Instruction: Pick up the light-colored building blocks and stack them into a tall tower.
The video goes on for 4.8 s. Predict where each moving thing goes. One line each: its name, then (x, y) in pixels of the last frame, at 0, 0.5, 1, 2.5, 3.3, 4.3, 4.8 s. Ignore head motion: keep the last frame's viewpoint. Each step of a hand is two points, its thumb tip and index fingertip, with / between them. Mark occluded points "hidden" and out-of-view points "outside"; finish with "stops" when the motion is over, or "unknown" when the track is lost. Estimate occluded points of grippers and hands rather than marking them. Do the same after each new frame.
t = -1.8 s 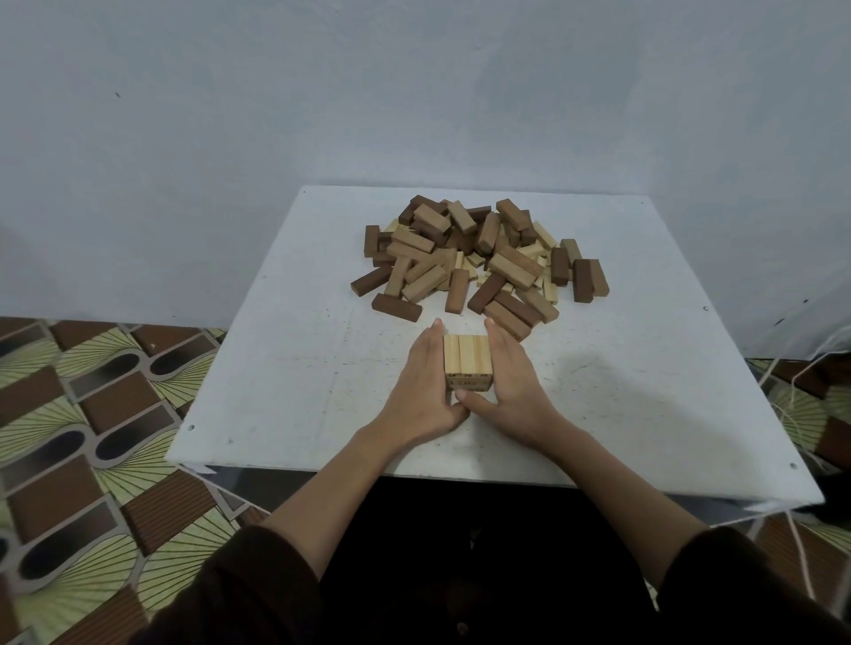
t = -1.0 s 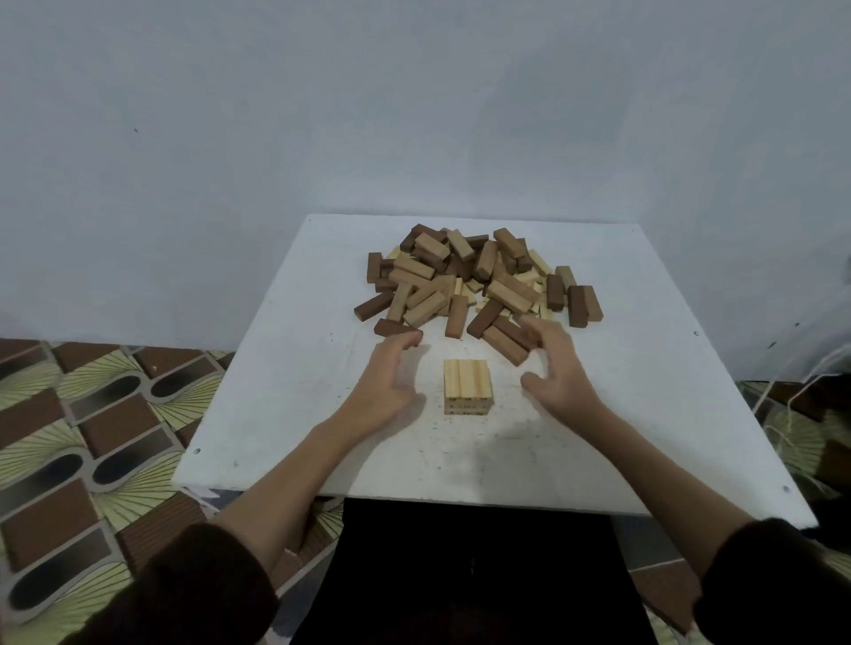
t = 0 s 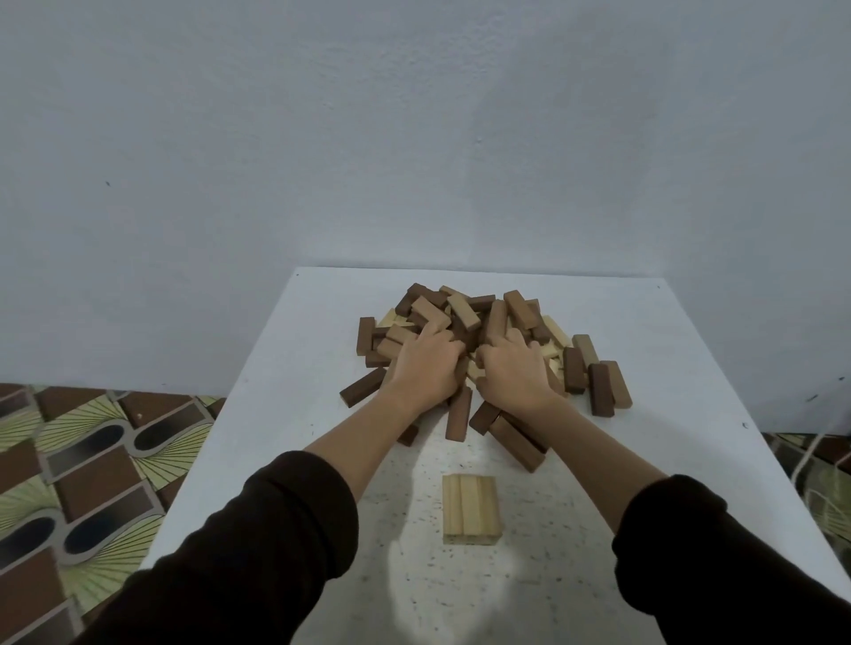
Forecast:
set of three light wooden blocks: hidden hidden (477, 331) (339, 469) (337, 472) (415, 468) (472, 501)
left hand: (459, 353)/(456, 353) (460, 353)/(454, 349) (455, 332)/(453, 339) (322, 487)/(335, 431) (339, 498)/(323, 424) (418, 500)/(408, 409) (473, 534)/(466, 437)
right hand: (481, 369)/(483, 362) (477, 372)/(483, 369) (482, 344)/(496, 336) (345, 493)/(344, 436) (343, 487)/(351, 426) (425, 488)/(419, 409) (471, 541)/(474, 445)

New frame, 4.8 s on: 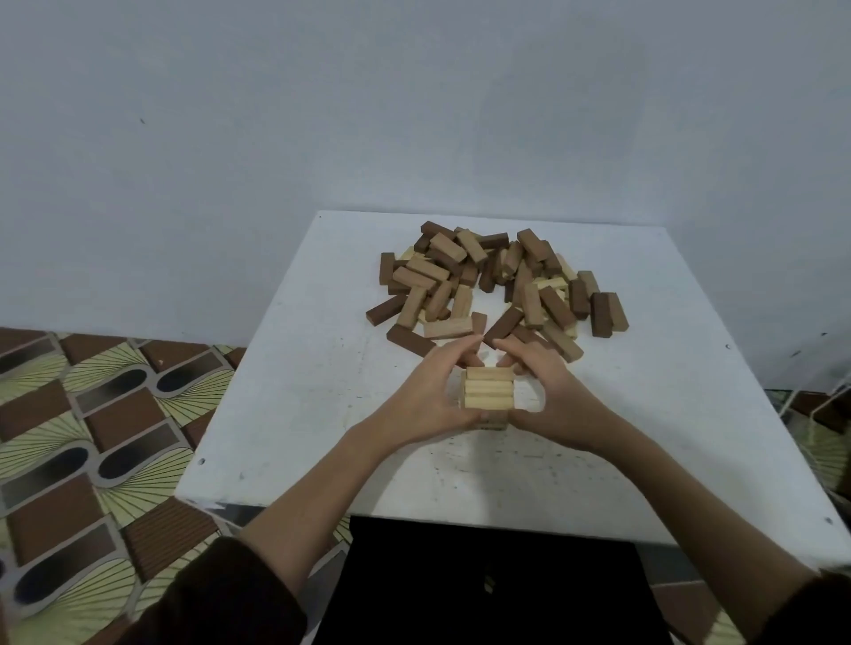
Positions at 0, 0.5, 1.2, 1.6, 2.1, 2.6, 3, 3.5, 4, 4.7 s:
left hand: (488, 415)/(483, 339) (486, 418)/(478, 337) (501, 434)/(468, 346) (498, 430)/(457, 350) (497, 433)/(457, 351) (497, 433)/(458, 351) (484, 425)/(454, 352) (472, 414)/(454, 354) (470, 418)/(455, 354) (406, 375)/(426, 338)
right hand: (488, 413)/(491, 345) (484, 414)/(484, 344) (476, 410)/(510, 347) (479, 408)/(509, 349) (485, 406)/(508, 348) (484, 411)/(506, 350) (486, 413)/(508, 351) (489, 414)/(507, 353) (492, 415)/(506, 352) (544, 348)/(530, 323)

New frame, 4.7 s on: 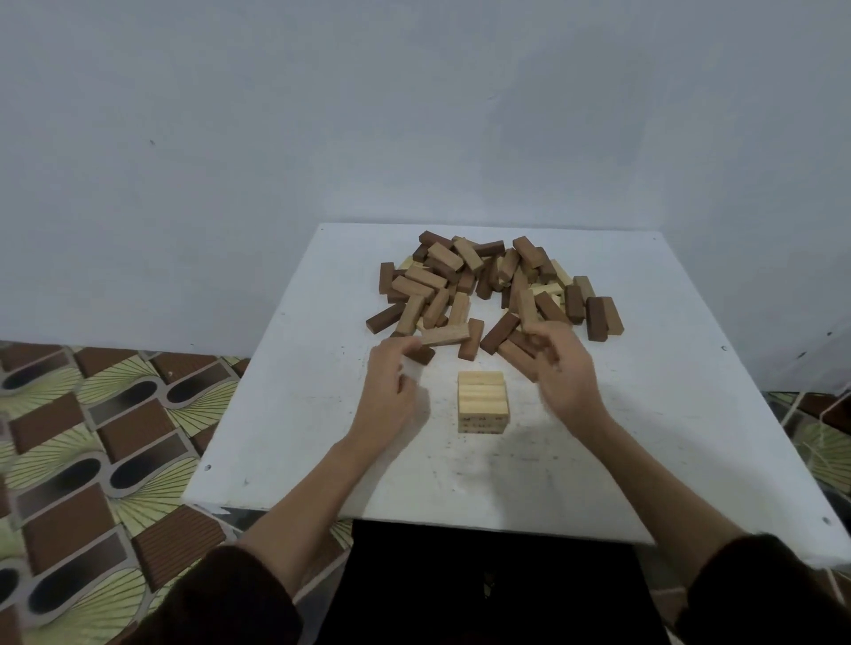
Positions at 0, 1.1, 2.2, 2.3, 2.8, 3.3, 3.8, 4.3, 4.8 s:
set of three light wooden blocks: hidden hidden (387, 341) (370, 362) (361, 384) (368, 394) (382, 374) (479, 378) (482, 387)
left hand: (403, 380)/(422, 344) (423, 319)/(424, 322) (383, 337)/(380, 326) (365, 357)/(363, 347) (361, 400)/(353, 350) (371, 417)/(359, 349) (381, 395)/(372, 327) (481, 402)/(472, 319) (481, 419)/(468, 331)
right hand: (538, 351)/(524, 327) (519, 329)/(514, 307) (388, 346)/(400, 325) (375, 358)/(386, 345) (356, 403)/(370, 356) (358, 417)/(365, 348) (388, 381)/(372, 324) (473, 402)/(475, 319) (481, 413)/(489, 330)

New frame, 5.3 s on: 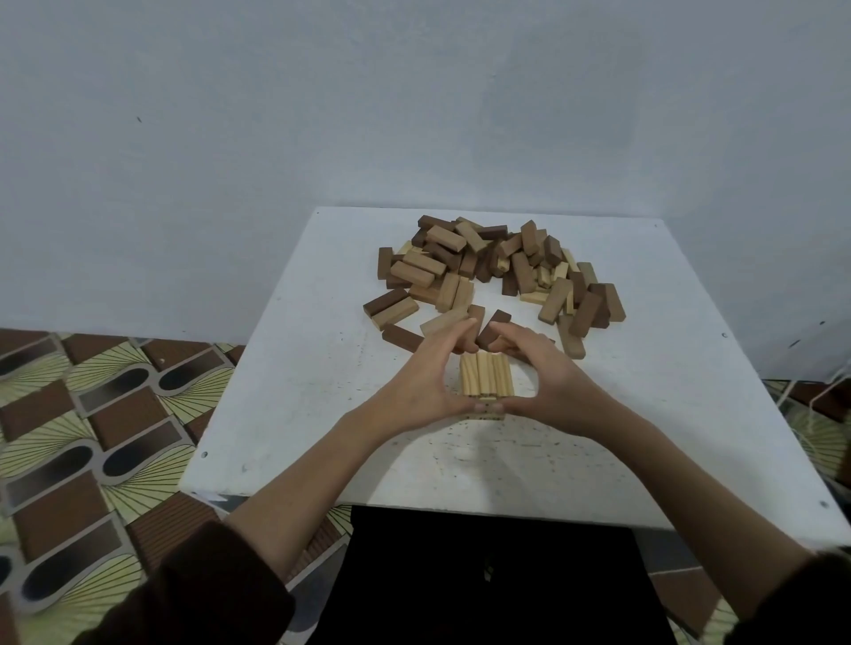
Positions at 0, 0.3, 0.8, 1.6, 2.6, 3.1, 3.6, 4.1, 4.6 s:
left hand: (490, 408)/(474, 319) (487, 404)/(472, 321) (498, 407)/(468, 318) (495, 419)/(456, 336) (415, 359)/(430, 308) (487, 303)/(510, 293) (526, 293)/(531, 291) (528, 299)/(533, 293) (527, 245)/(525, 240)
right hand: (484, 403)/(488, 320) (479, 400)/(484, 321) (480, 406)/(490, 318) (471, 401)/(505, 339) (573, 340)/(558, 312) (542, 313)/(517, 304) (573, 291)/(554, 283) (558, 290)/(554, 287) (536, 250)/(535, 265)

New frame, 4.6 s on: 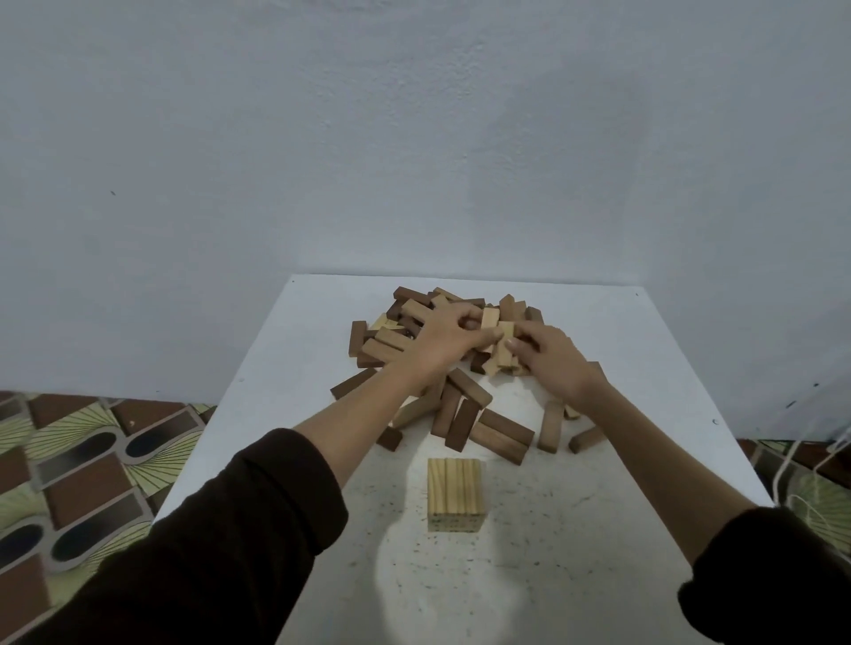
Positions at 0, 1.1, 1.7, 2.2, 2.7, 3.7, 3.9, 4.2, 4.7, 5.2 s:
set of three light wooden blocks: (499, 338) (332, 470) (335, 469) (335, 471) (335, 472) (361, 443) (429, 461) (454, 480) stops
left hand: (499, 333)/(496, 328) (329, 457)/(318, 425) (338, 502)/(321, 426) (325, 502)/(312, 429) (324, 499)/(313, 426) (361, 474)/(348, 390) (427, 493)/(421, 403) (452, 511)/(449, 422) (455, 524)/(441, 417) (473, 529)/(443, 418)
right hand: (508, 337)/(508, 355) (368, 449)/(356, 450) (362, 478)/(350, 449) (349, 488)/(357, 433) (352, 488)/(355, 434) (371, 473)/(358, 395) (440, 498)/(424, 411) (460, 513)/(454, 428) (456, 518)/(453, 429) (442, 519)/(467, 419)

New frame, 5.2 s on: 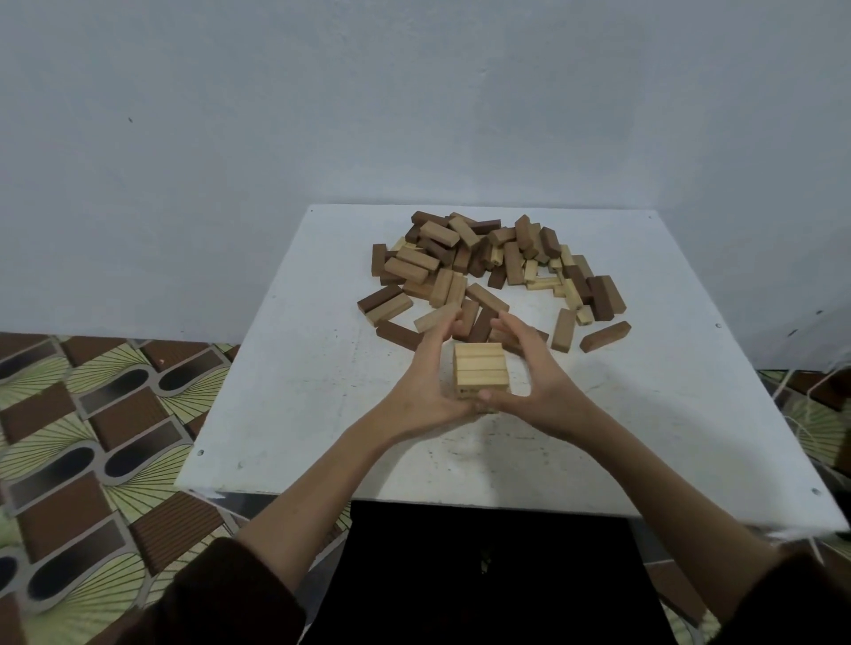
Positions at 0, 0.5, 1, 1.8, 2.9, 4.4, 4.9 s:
left hand: (498, 398)/(469, 312) (496, 400)/(444, 325) (490, 405)/(448, 330) (480, 393)/(457, 330) (470, 381)/(451, 333) (440, 304)/(449, 291) (525, 275)/(529, 273)
right hand: (469, 393)/(491, 311) (475, 383)/(506, 328) (481, 380)/(500, 331) (478, 383)/(499, 333) (487, 381)/(501, 335) (600, 307)/(589, 297) (590, 303)/(589, 292)

